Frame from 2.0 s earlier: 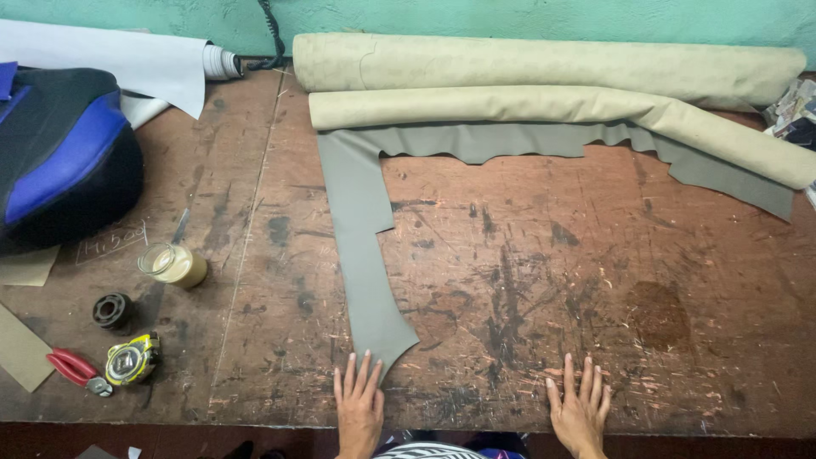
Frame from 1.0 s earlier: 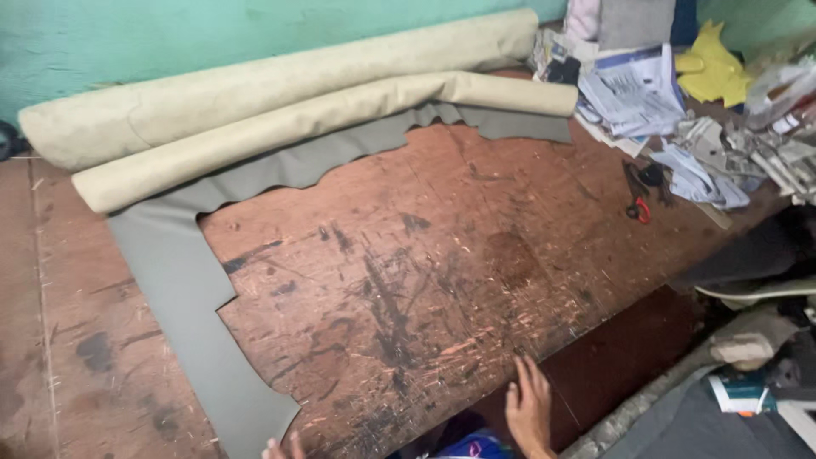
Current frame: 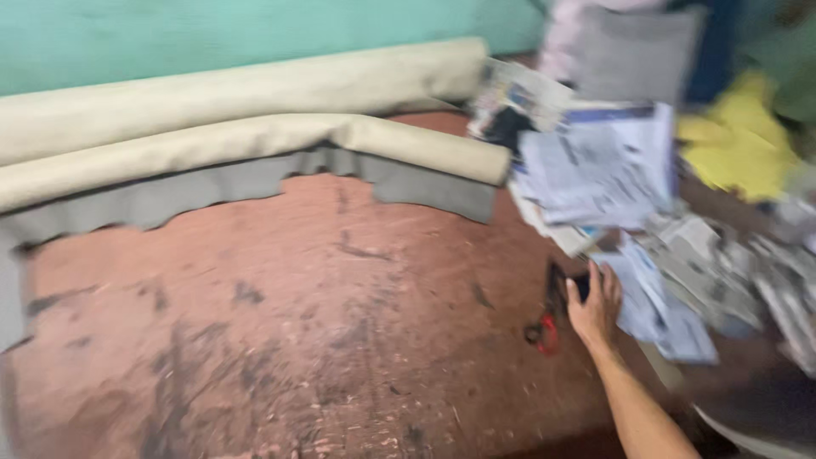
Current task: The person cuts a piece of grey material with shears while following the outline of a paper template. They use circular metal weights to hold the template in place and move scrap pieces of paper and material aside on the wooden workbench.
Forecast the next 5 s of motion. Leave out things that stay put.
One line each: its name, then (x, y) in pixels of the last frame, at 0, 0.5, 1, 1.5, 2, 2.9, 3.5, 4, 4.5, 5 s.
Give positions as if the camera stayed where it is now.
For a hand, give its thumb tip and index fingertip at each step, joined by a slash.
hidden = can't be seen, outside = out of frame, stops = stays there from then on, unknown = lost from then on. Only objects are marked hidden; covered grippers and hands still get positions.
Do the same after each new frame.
left hand: (324, 429)/(305, 404) outside/(278, 447) outside outside outside (367, 405)/(319, 396) (308, 340)/(271, 318) (321, 352)/(294, 327) stops
right hand: (570, 287)/(589, 265) (520, 274)/(541, 251) (493, 298)/(506, 275) (520, 271)/(522, 247) (599, 323)/(591, 313) (481, 313)/(480, 268) (393, 303)/(393, 264) stops

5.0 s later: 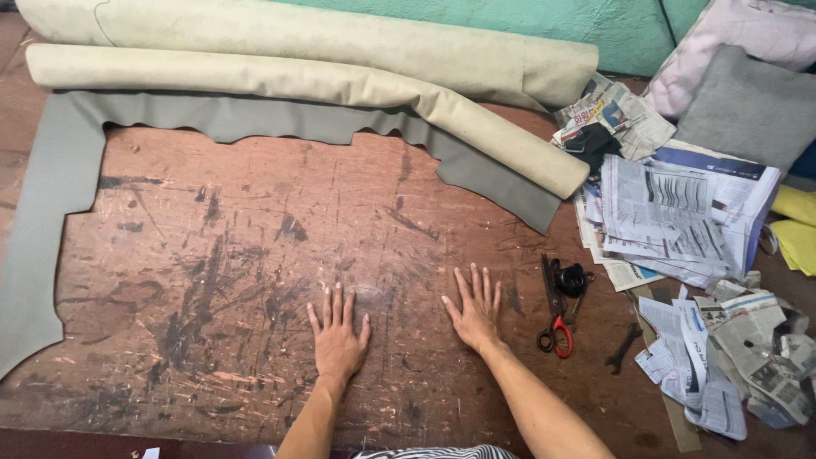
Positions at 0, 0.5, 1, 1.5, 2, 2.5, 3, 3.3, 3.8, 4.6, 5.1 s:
red and black handled shears: (555, 312) (555, 314) (494, 372) (468, 368) (464, 354) (467, 351) (472, 348) (472, 355) (472, 362) (467, 357) (479, 332)
left hand: (367, 320)/(349, 290) (367, 318)/(350, 290) (385, 364)/(352, 297) (385, 365)/(352, 296) (385, 361)/(352, 290) (388, 361)/(354, 291) (393, 362)/(358, 294) (395, 364)/(360, 297) stops
right hand: (445, 301)/(459, 270) (537, 344)/(559, 323) (487, 411)/(485, 386) (462, 402)/(464, 394) (458, 385)/(461, 379) (462, 382)/(465, 374) (464, 385)/(466, 377) (467, 387)/(469, 379) (467, 391)/(468, 383) (463, 390)/(465, 383) (470, 365)/(482, 358)

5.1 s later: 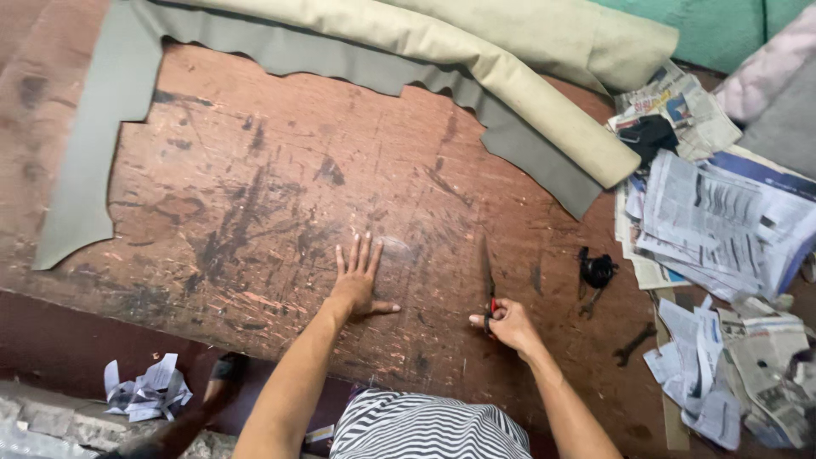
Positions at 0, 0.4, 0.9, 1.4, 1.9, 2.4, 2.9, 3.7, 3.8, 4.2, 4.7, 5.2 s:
red and black handled shears: (488, 291) (498, 288) (506, 299) (528, 300) (526, 315) stops
narrow pointed paper template: hidden hidden hidden hidden hidden (708, 371) (708, 371) (663, 342) (596, 324) (395, 289) (349, 260) (433, 240)
left hand: (399, 312)/(378, 240) (402, 317)/(381, 239) (401, 322)/(386, 245) (390, 324)/(378, 251) (416, 354)/(410, 320) (625, 402)/(649, 379) (634, 401)/(644, 370) (619, 338)/(611, 331) (552, 322)/(546, 319) (377, 305)/(380, 297) (343, 259)/(337, 260) (444, 235)/(412, 223)
right hand: (472, 321)/(485, 316) (485, 311)/(488, 308) (481, 321)/(490, 324) (510, 333)/(515, 317) (690, 433)/(727, 392) (705, 457)/(714, 413) (671, 439)/(707, 383) (664, 378)/(700, 336) (652, 386)/(692, 339) (560, 379)/(595, 343) (617, 413)/(651, 391) outside/(736, 424)

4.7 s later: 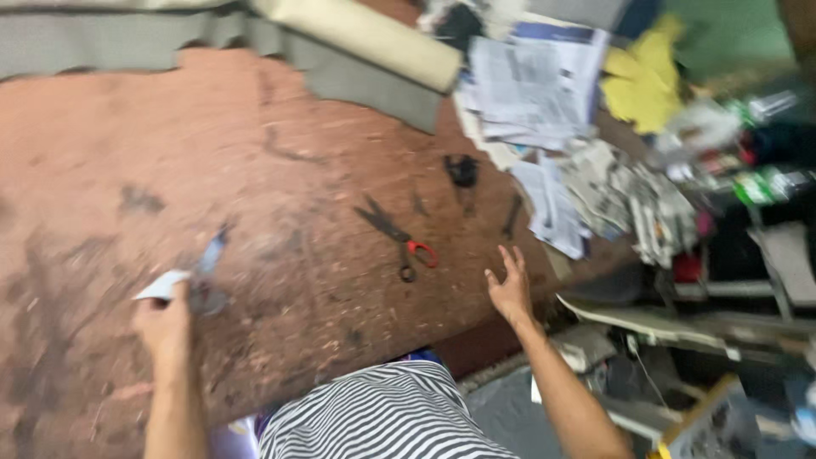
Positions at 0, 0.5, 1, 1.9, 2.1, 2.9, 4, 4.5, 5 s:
narrow pointed paper template: (191, 278) (270, 217) (285, 238) (284, 253) (256, 244) (22, 355) outside stops
bunch of printed paper scraps: (551, 204) (551, 204) (584, 190) (568, 233) (525, 212) (399, 172) outside stops
bunch of printed paper scraps: hidden hidden hidden hidden hidden (493, 190) (505, 188) (474, 179) (430, 166)
left hand: (184, 278)/(176, 281) (284, 203)/(242, 201) (265, 252)/(247, 245) (262, 270)/(258, 258) (250, 268)/(230, 255) outside outside outside outside
right hand: (488, 271)/(503, 244) (551, 275)/(556, 234) (573, 228)/(577, 211) (585, 285)/(569, 244) (553, 246)/(546, 221) (405, 191)/(420, 164) (476, 232)/(524, 168) unknown

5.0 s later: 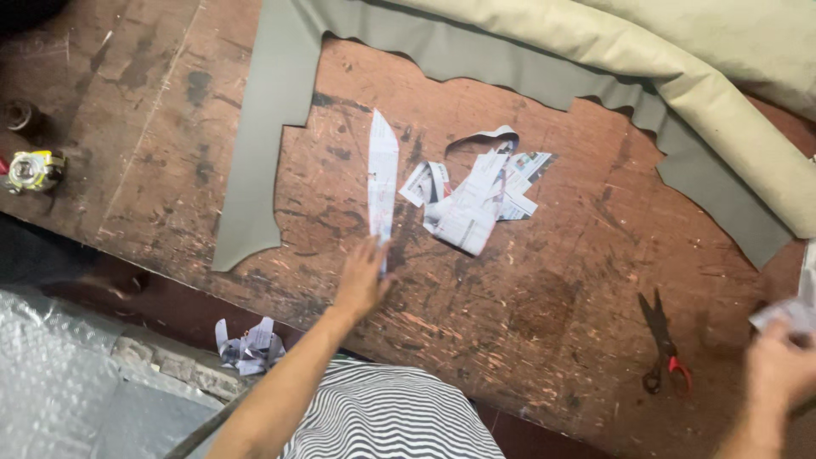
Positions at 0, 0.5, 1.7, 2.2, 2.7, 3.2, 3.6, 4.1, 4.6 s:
narrow pointed paper template: (381, 185) (381, 185) (381, 185) (381, 185) (381, 185) (381, 185) (363, 217) (293, 229) (268, 201)
wide curved paper template: hidden (566, 178) (530, 204) (443, 183) (332, 174) (513, 160) (503, 162) stops
bunch of printed paper scraps: (785, 316) (609, 240) stops
left hand: (388, 275)/(385, 240) (347, 281)/(355, 269) (382, 237)/(387, 215) (408, 233)/(420, 208) (298, 266)/(304, 264) (281, 251)/(289, 246) (317, 237)/(324, 227) (277, 268)/(302, 249) (244, 167)/(266, 158)
right hand: (737, 315)/(759, 311) (416, 283)/(433, 243) (567, 221)/(576, 214) (473, 144)/(476, 139) (365, 120)/(369, 117) (540, 190)/(562, 196) (370, 237)/(402, 228) (335, 222)/(352, 216) (314, 250)/(342, 242)

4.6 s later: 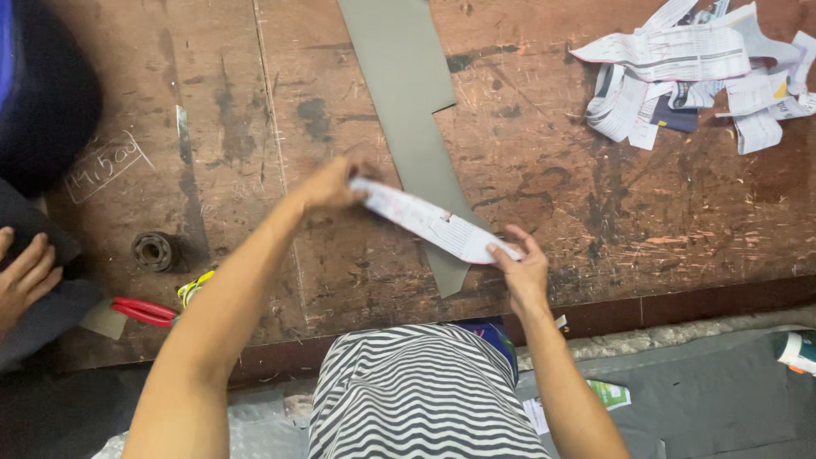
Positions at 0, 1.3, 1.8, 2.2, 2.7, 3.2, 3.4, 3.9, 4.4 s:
narrow pointed paper template: (433, 223) (442, 221) (427, 179) (423, 184) (432, 195) (432, 198) (430, 192) (423, 179) (426, 175)
left hand: (370, 196)/(385, 174) (452, 216)/(465, 180) (417, 117)/(416, 94) (409, 151)/(401, 120) (433, 199)/(422, 155) (433, 201)/(422, 155) (431, 199)/(421, 152) (431, 201)/(421, 153) (434, 197)/(422, 146)
right hand: (490, 249)/(506, 227) (475, 228)/(481, 196) (443, 246)/(445, 241) (443, 248)/(446, 249) (456, 265)/(469, 269) (445, 269)/(470, 271) stops

